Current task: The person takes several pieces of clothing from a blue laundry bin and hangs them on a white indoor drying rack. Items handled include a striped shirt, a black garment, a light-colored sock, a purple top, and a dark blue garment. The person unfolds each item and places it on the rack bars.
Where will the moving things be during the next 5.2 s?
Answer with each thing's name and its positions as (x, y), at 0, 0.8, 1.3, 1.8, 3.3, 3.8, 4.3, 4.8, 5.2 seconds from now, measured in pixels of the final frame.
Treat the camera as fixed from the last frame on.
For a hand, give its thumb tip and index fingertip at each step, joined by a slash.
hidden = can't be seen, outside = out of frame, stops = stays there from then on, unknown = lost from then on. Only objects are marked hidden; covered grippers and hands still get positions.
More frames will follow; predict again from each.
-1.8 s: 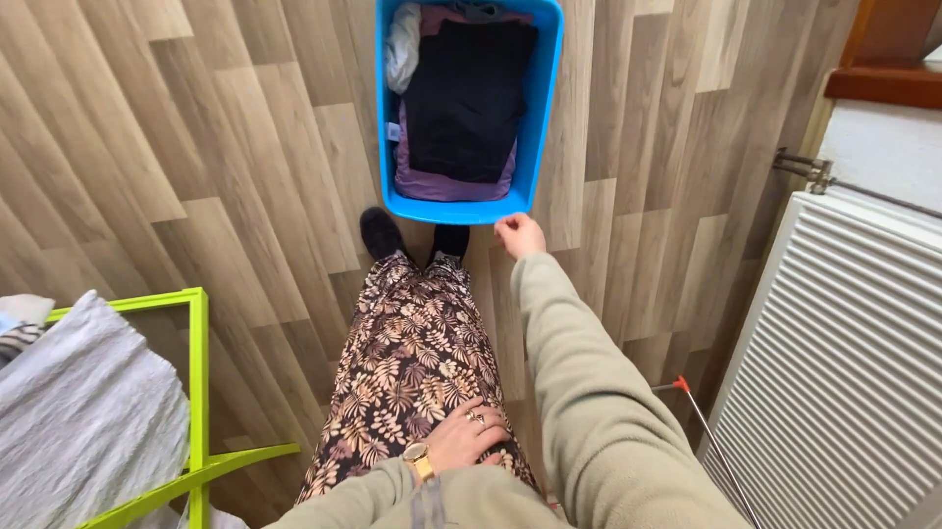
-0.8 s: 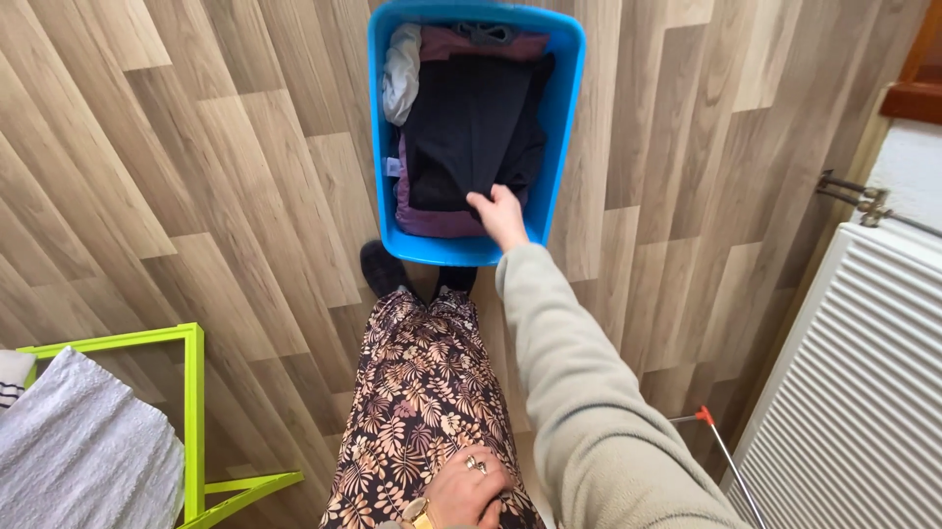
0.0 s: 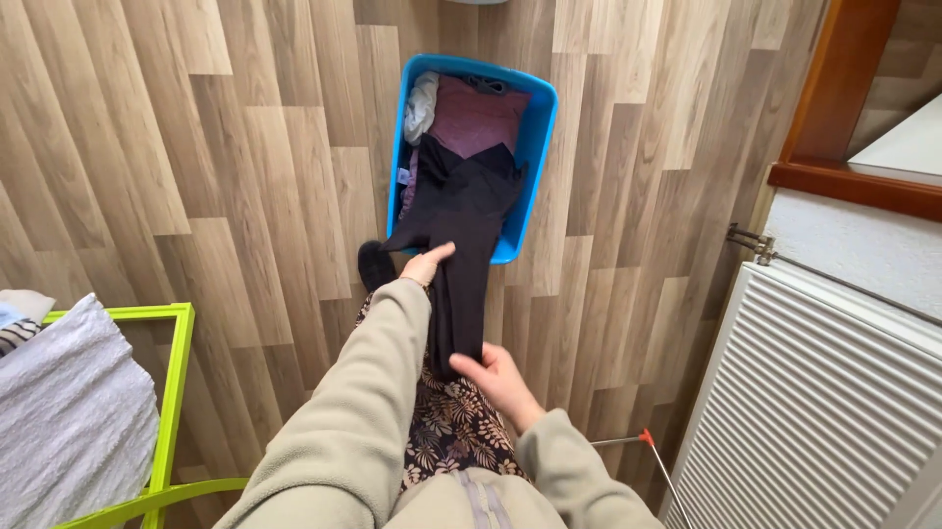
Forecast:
black leggings: (459, 235) outside outside outside outside outside outside outside outside
left hand: (463, 240)/(446, 241) outside outside outside outside outside outside outside outside
right hand: (449, 352)/(449, 350) (505, 431)/(450, 401) outside outside outside outside outside unknown

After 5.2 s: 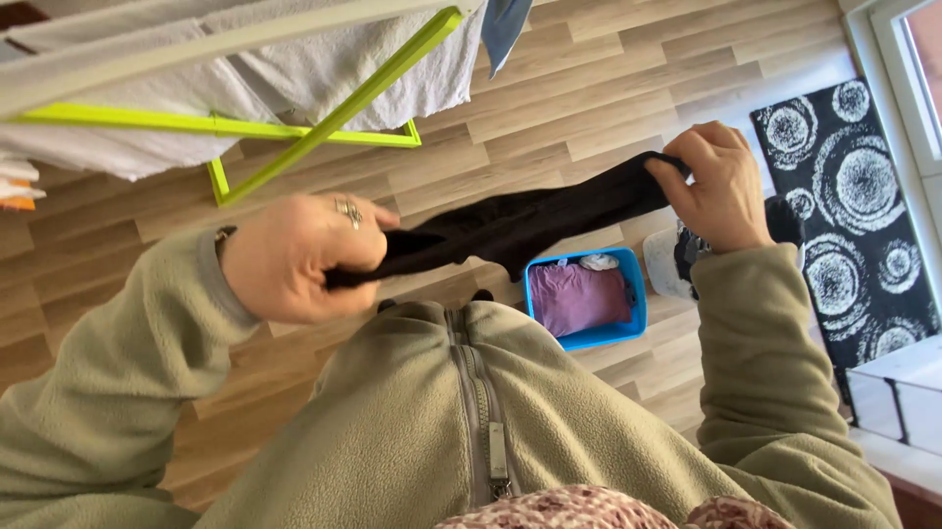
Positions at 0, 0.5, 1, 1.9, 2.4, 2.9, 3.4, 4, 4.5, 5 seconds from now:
black leggings: (508, 223) (458, 202) (449, 189) (430, 196) (435, 195) (452, 199) (473, 185) (561, 208) (484, 140) (293, 111)
left hand: (379, 274)/(344, 273) (309, 198)/(283, 196) (284, 190)/(267, 190) (283, 171)/(282, 166) (274, 165)/(276, 172) (302, 187)/(297, 175) (310, 146)/(297, 148) (572, 204)/(564, 153) (462, 125)/(469, 87) outside
right hand: (654, 160)/(670, 158) (613, 187)/(651, 181) (604, 157)/(636, 158) (603, 155)/(617, 148) (594, 149)/(602, 147) (607, 166)/(617, 156) (643, 155)/(652, 151) (577, 174)/(596, 157) (588, 132)/(543, 146) (515, 176)/(506, 194)

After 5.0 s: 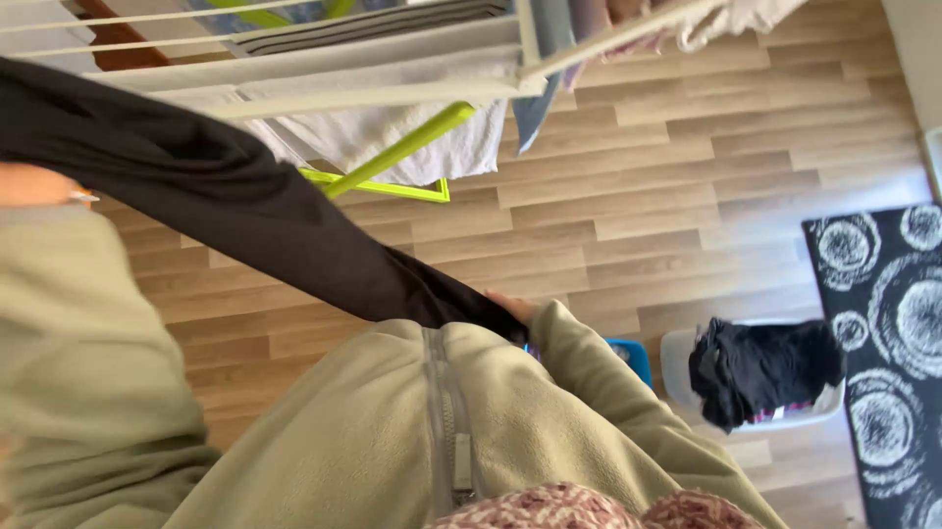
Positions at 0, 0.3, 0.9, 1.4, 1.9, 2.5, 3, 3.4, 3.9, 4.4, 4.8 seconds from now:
black leggings: (258, 206) (216, 152) outside outside outside outside outside outside (364, 0) (374, 29) (372, 31)
left hand: outside outside outside outside outside outside outside outside (290, 5)/(284, 10) (290, 17)/(283, 27) (269, 50)/(264, 61)
right hand: (495, 276)/(488, 289) (473, 241)/(482, 234) outside (404, 17)/(426, 40) outside outside outside outside outside/(464, 0) outside (505, 16)/(513, 22)

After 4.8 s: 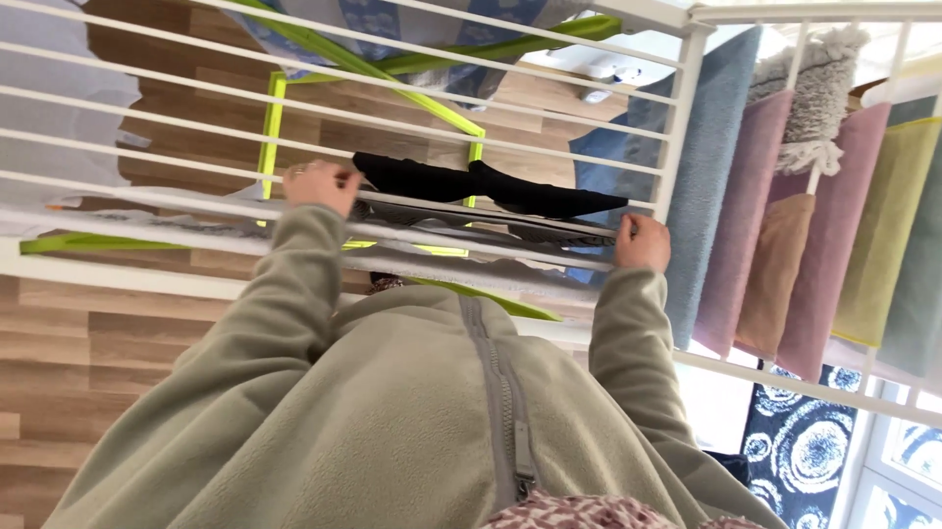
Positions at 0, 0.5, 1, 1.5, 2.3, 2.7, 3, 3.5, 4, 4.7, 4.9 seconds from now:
black leggings: (478, 185) (481, 185) (499, 181) (550, 184) (526, 187) (500, 189) (482, 188) (459, 184) (457, 176) (482, 180) (498, 183)
left hand: (355, 177)/(344, 180) (358, 161)/(348, 164) (447, 180)/(440, 183) (556, 170)/(536, 180) (495, 153)/(482, 145) (352, 166)/(342, 165) (375, 170)/(360, 173) (341, 143)/(332, 151) (344, 149)/(335, 153) (431, 180)/(434, 164) (472, 186)/(481, 163)
right hand: (622, 218)/(625, 219) (610, 210)/(614, 212) (656, 173)/(657, 176) (712, 191)/(723, 183) (650, 194)/(656, 185) (540, 196)/(534, 189) (476, 207)/(481, 208) (460, 198)/(454, 190) (486, 169)/(492, 156) (526, 189)/(523, 177) (510, 188)/(513, 175)

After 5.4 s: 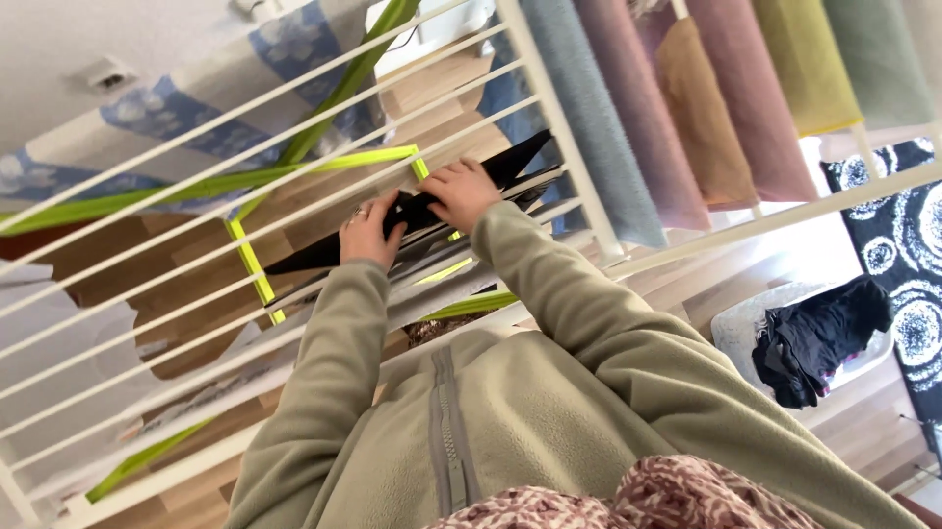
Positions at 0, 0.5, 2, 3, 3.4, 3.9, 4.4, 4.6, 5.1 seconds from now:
black leggings: (415, 210) (442, 206) (430, 219) stops
left hand: (402, 225)/(395, 194) (419, 209)/(416, 194) (540, 420)/(548, 415) outside outside outside (630, 524)/outside (634, 509)/(633, 519) (631, 489)/(630, 500)
right hand: (431, 207)/(423, 186) (512, 187)/(523, 148) (591, 418)/(596, 404) outside outside (667, 505)/(663, 501) (657, 431)/(654, 430) (664, 399)/(662, 398) (660, 363)/(668, 356)

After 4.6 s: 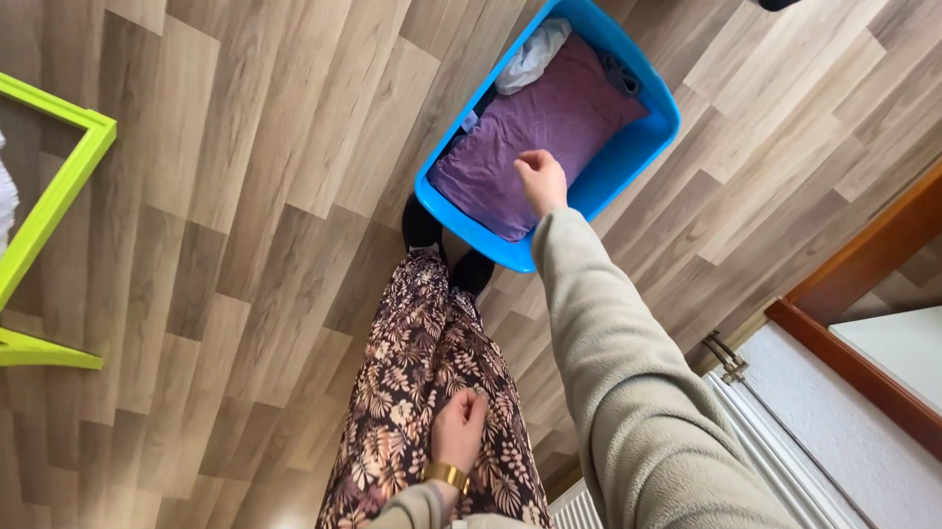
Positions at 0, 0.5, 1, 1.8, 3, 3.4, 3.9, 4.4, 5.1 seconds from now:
small light grey garment: (533, 56) (539, 48) (525, 129) outside outside outside outside outside outside
left hand: (484, 397)/(486, 413) (476, 366)/(474, 388) (477, 360)/(479, 374) outside unknown
right hand: (517, 162)/(519, 157) (497, 90)/(518, 62) (523, 178)/(536, 146) outside unknown

